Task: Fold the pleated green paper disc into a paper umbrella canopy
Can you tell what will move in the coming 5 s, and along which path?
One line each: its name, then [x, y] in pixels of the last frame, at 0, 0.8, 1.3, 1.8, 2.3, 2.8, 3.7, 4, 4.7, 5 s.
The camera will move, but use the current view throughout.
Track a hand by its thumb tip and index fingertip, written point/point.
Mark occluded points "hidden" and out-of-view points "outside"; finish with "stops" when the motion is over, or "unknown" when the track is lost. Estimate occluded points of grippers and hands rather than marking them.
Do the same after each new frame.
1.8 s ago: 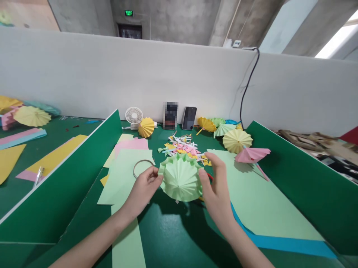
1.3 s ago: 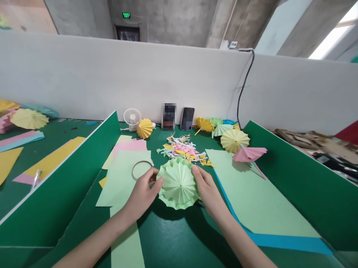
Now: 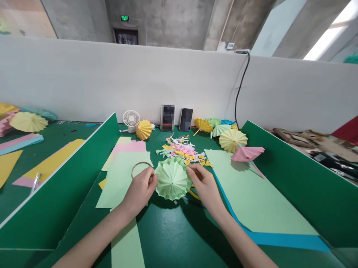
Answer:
pleated green paper canopy: [172, 179] [174, 181] [173, 177] [162, 172] [161, 176] [159, 178] [156, 180] [146, 170] [135, 163] [134, 162]
red and yellow scissors: [194, 191] [194, 191] [194, 191] [194, 191] [194, 191] [194, 191] [194, 191] [187, 179] [182, 167] [172, 181]
left hand: [156, 175]/[151, 183] [157, 169]/[161, 173] [167, 183]/[161, 160] [165, 177]/[158, 161] [155, 170]/[146, 155] [159, 171]/[156, 161] [156, 169]/[158, 165] [143, 159]/[149, 154] [127, 152]/[141, 150] [126, 152]/[141, 150]
right hand: [187, 168]/[186, 172] [187, 166]/[186, 171] [183, 173]/[179, 174] [181, 176]/[180, 171] [175, 181]/[175, 187] [173, 179]/[175, 174] [175, 180]/[175, 164] [195, 184]/[190, 180] [179, 176]/[186, 170] [166, 193]/[175, 175]

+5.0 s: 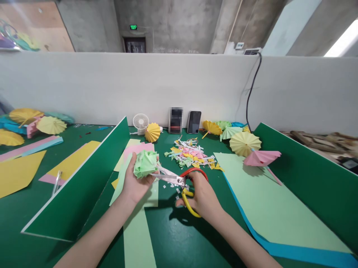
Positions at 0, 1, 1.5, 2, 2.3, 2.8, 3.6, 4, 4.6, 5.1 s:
pleated green paper canopy: [145, 164] [150, 167] [151, 167] [150, 167] [160, 169] stops
red and yellow scissors: [183, 183] [185, 184] [185, 184] [203, 171] [201, 170] [186, 181] stops
left hand: [138, 154]/[151, 152] [145, 157]/[156, 158] [145, 157]/[157, 158] [143, 155]/[156, 154] [168, 171]/[165, 159] [167, 177]/[165, 160] [169, 179]/[162, 162] [168, 179]/[165, 163] [167, 179]/[160, 160] [169, 180]/[161, 161]
right hand: [176, 195]/[184, 178] [178, 189]/[187, 180] [179, 189]/[188, 182] [194, 175]/[201, 174] [190, 178]/[197, 165] [181, 190]/[186, 175] [182, 188]/[187, 176] [181, 193]/[184, 177] [180, 193]/[185, 178] [180, 188]/[188, 176]

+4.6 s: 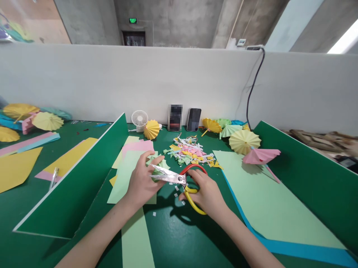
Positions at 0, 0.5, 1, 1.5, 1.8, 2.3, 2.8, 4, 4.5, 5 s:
pleated green paper canopy: [158, 167] [158, 169] [161, 171] [172, 177] [179, 187] [177, 191] [158, 169] stops
red and yellow scissors: [185, 181] [186, 179] [193, 174] [200, 172] [204, 170] [202, 172] [191, 178] stops
left hand: [166, 176]/[159, 157] [168, 178]/[159, 158] [169, 176]/[164, 160] [181, 188]/[171, 159] [186, 200]/[181, 167] [190, 208]/[181, 175] [173, 178]/[154, 152] [176, 182]/[161, 156] [173, 179]/[160, 154] [171, 177]/[160, 154]
right hand: [178, 190]/[184, 175] [179, 186]/[187, 173] [184, 179]/[190, 173] [188, 177]/[187, 172] [190, 174]/[190, 173] [186, 177]/[185, 176] [180, 187]/[189, 174] [182, 184]/[191, 176] [181, 186]/[190, 176] [180, 189]/[189, 176]

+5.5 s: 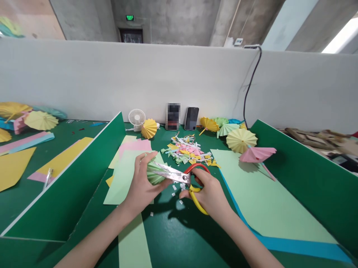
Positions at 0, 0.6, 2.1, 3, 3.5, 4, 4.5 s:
pleated green paper canopy: [156, 171] [160, 172] [159, 168] [131, 156] stops
red and yellow scissors: [188, 179] [187, 180] [215, 176] [209, 178] stops
small white paper bits: [177, 187] [177, 187] [177, 187] [177, 187] [177, 187] [179, 184] [170, 177]
left hand: [169, 177]/[157, 154] [171, 180]/[159, 156] [163, 174]/[159, 156] [145, 163]/[139, 145] [149, 174]/[152, 166] stops
right hand: [177, 189]/[188, 179] [176, 188]/[185, 183] [190, 175]/[193, 180] [202, 197]/[197, 192] [152, 216]/[153, 191] [155, 194]/[156, 177] [165, 190]/[171, 171]

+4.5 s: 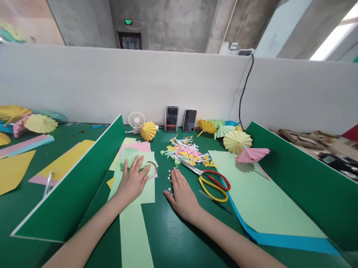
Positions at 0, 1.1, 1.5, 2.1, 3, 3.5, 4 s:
red and yellow scissors: [205, 177] [205, 177] [205, 177] [205, 177] [205, 177] [209, 174] [225, 169]
small white paper bits: [170, 177] [175, 170] [177, 168] hidden hidden hidden hidden
left hand: [147, 175]/[151, 167] [147, 175]/[151, 166] [147, 174]/[151, 166] [150, 178]/[147, 177] [144, 178]/[144, 178] [183, 194]/[177, 170] [191, 166]/[179, 146]
right hand: [165, 191]/[171, 172] [161, 166]/[168, 151] [176, 158]/[180, 147] [170, 155]/[170, 147] [162, 162]/[163, 152] [198, 176]/[198, 173] [216, 166]/[215, 166]

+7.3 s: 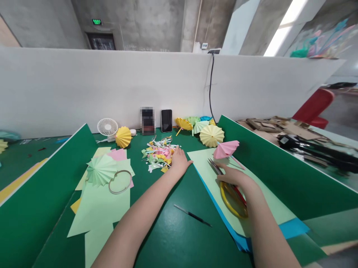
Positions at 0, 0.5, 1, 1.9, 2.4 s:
light green paper strip: [97, 244] [97, 244] [97, 244] [112, 252] [175, 210]
left hand: [192, 159]/[185, 152] [184, 158]/[183, 158] [175, 165]/[176, 159] outside [167, 219]/[188, 210]
right hand: [219, 178]/[216, 165] [218, 174]/[215, 167] [205, 161]/[206, 161] [186, 202]/[184, 204] [179, 183]/[180, 189]

